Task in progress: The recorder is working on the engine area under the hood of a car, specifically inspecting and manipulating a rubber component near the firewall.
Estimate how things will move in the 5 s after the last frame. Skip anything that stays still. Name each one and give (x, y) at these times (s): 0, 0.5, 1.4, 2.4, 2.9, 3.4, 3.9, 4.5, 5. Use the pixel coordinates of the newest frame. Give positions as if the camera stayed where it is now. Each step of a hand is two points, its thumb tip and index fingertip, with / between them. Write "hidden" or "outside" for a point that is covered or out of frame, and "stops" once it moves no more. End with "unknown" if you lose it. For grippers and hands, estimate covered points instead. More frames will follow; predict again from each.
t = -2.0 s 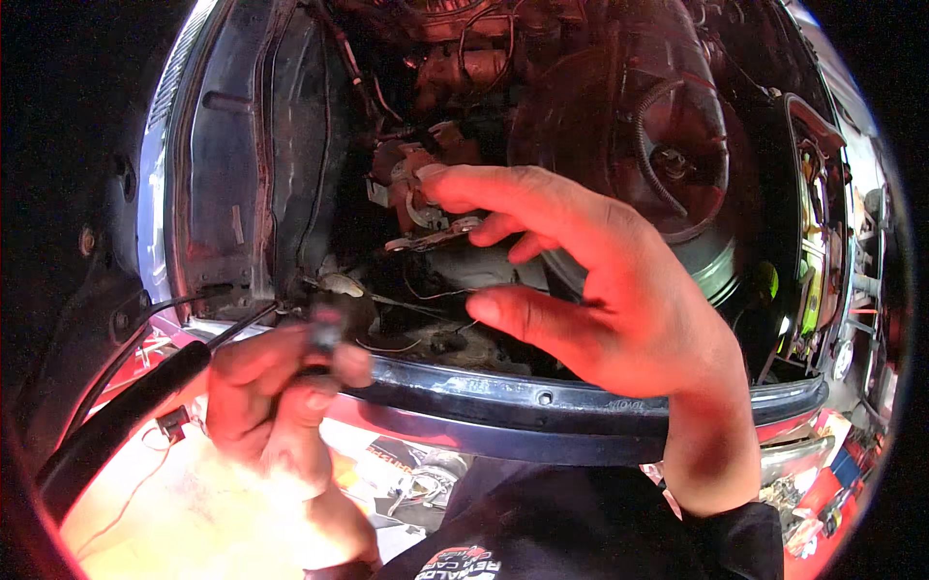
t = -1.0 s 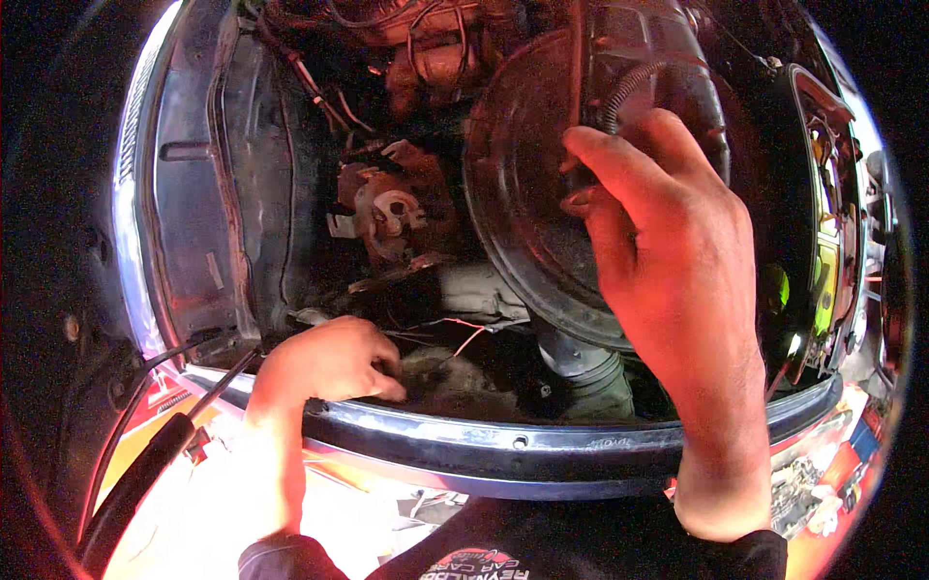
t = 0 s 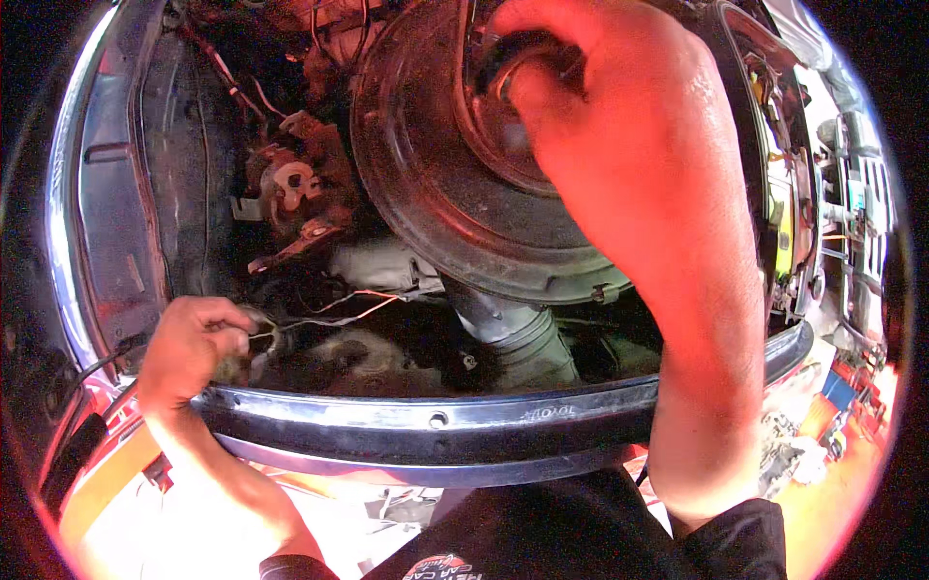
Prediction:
round brownish seal ring: (520, 75) (632, 28) hidden hidden hidden hidden hidden (253, 329) (312, 422)
left hand: (235, 341)/(243, 327) (233, 299)/(230, 274) (445, 351)/(459, 329) (390, 351)/(389, 343) (408, 354)/(408, 347) (434, 340)/(431, 334) (393, 343)/(371, 321) (288, 411)/(181, 329) (306, 456)/(267, 440)
right hand: (578, 80)/(551, 49) (699, 32)/(671, 19) (246, 530)/(245, 481) (319, 483)/(272, 415) (315, 490)/(278, 417) (299, 444)/(289, 405) (266, 384)/(269, 348) (298, 324)/(257, 267) (314, 387)/(274, 352)

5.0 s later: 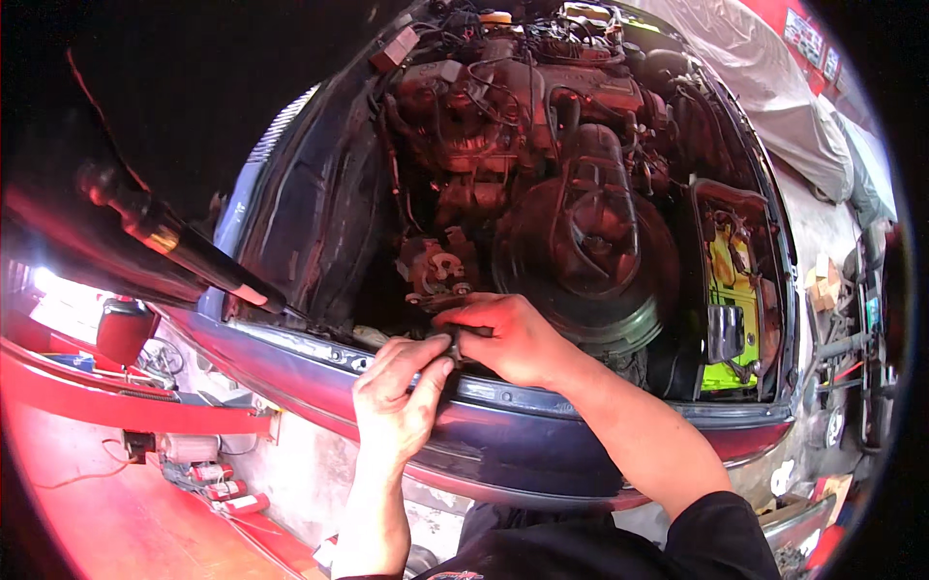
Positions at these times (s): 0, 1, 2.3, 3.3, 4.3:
round brownish seal ring: (453, 349) (414, 294) (334, 282) (357, 282) (384, 288)
left hand: (443, 363)/(438, 337) (409, 294)/(404, 280) (338, 287)/(314, 276) (368, 283)/(345, 271) (382, 297)/(374, 284)
right hand: (458, 337)/(441, 318) (746, 429)/(761, 411) (718, 434)/(715, 414) (720, 424)/(712, 406) (713, 424)/(707, 405)

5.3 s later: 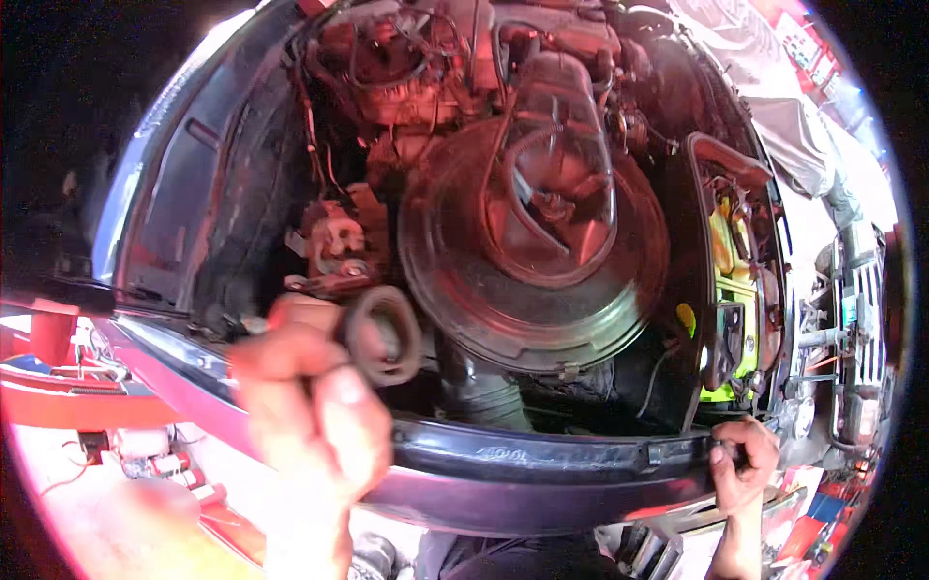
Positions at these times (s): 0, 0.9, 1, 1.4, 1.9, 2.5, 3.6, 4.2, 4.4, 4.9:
round brownish seal ring: (383, 335) (407, 360) (400, 374) outside outside (513, 570) (514, 578) outside outside outside
left hand: (364, 371)/(346, 343) (395, 368)/(370, 377) (397, 396)/(370, 404) outside outside outside (527, 573)/(477, 576) (534, 572)/outside outside (529, 568)/(507, 568)
right hand: (718, 452)/(726, 437) (736, 428)/(739, 426) (742, 429)/(745, 426) outside/(637, 563) outside/(541, 548) (511, 566)/(531, 516) outside/(523, 544) (587, 572)/(609, 554) (549, 573)/(567, 558) outside/(587, 576)

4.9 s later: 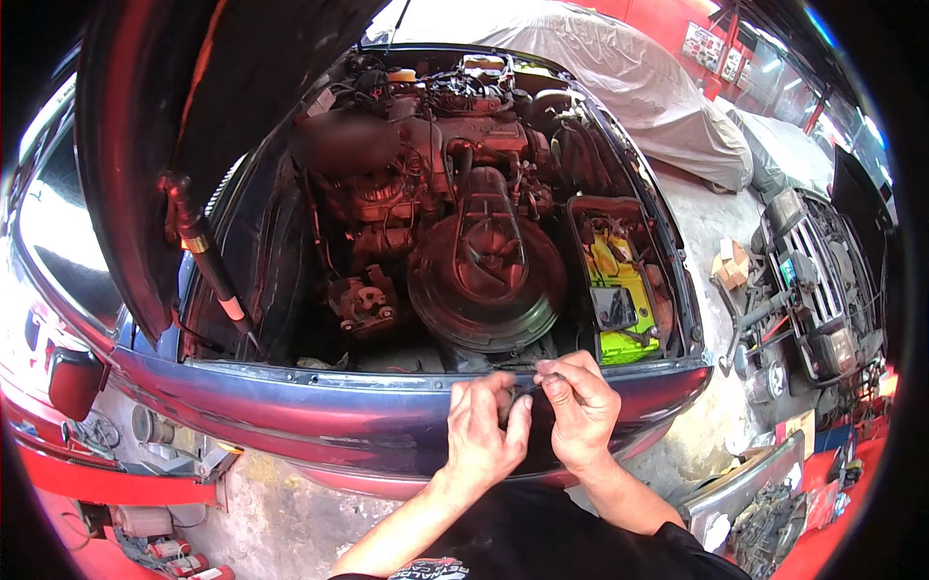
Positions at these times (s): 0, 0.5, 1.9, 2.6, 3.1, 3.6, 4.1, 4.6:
round brownish seal ring: (520, 393) (539, 383) (420, 348) (456, 365) (443, 361) (466, 363) (488, 395) (486, 397)
black rubber ring band: hidden hidden (464, 374) (475, 376) (476, 387) (487, 402) (498, 417) (512, 422)
left hand: (524, 401)/(510, 377) (530, 404)/(535, 373) (437, 381)/(460, 354) (444, 377)/(450, 337) (448, 377)/(461, 355) (454, 381)/(463, 347) (468, 404)/(488, 376) (473, 409)/(485, 380)
right hand: (542, 377)/(540, 362) (553, 386)/(553, 364) (492, 385)/(470, 334) (496, 352)/(475, 368) (482, 371)/(475, 389) (478, 386)/(486, 404) (493, 395)/(484, 412) (500, 397)/(494, 419)

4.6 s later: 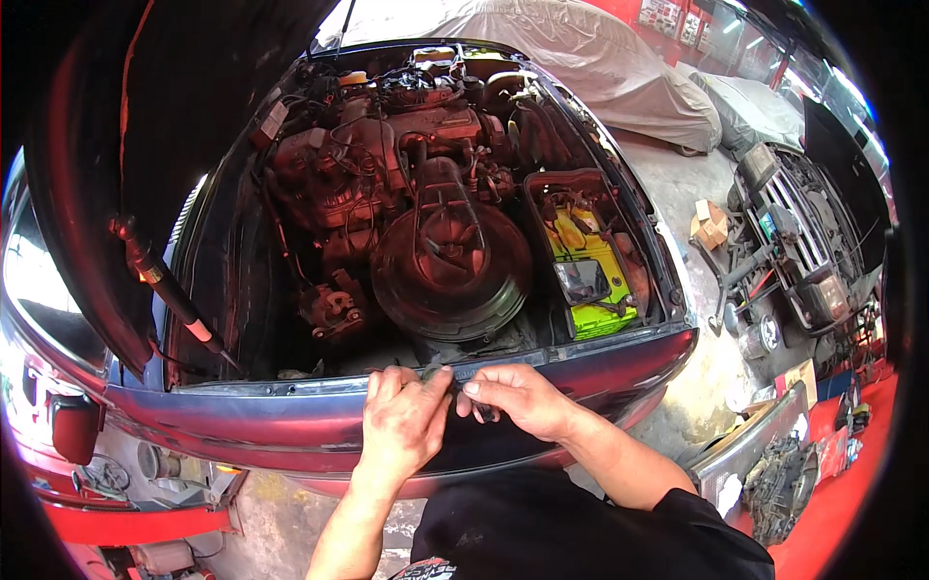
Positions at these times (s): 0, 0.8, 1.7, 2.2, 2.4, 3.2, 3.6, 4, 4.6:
round brownish seal ring: (453, 389) (424, 330) (424, 351) (440, 364) (440, 362) (433, 317) (431, 303) stops
black rubber ring band: (483, 410) hidden hidden hidden hidden (558, 415) (556, 398) (568, 389) (548, 400)
left hand: (443, 402)/(449, 371) (422, 351)/(423, 324) (429, 375)/(434, 355) (439, 393)/(450, 374) (419, 372)/(424, 355) (433, 301)/(433, 295) (471, 319)/(468, 305) (514, 342)/(530, 321) (554, 397)/(560, 357)
right hand: (468, 387)/(466, 409) (519, 341)/(485, 330) (447, 369)/(452, 378) (450, 385)/(456, 400) (462, 401)/(462, 413) (568, 409)/(549, 405) (561, 385)/(527, 353) (598, 377)/(495, 291) (577, 396)/(506, 286)

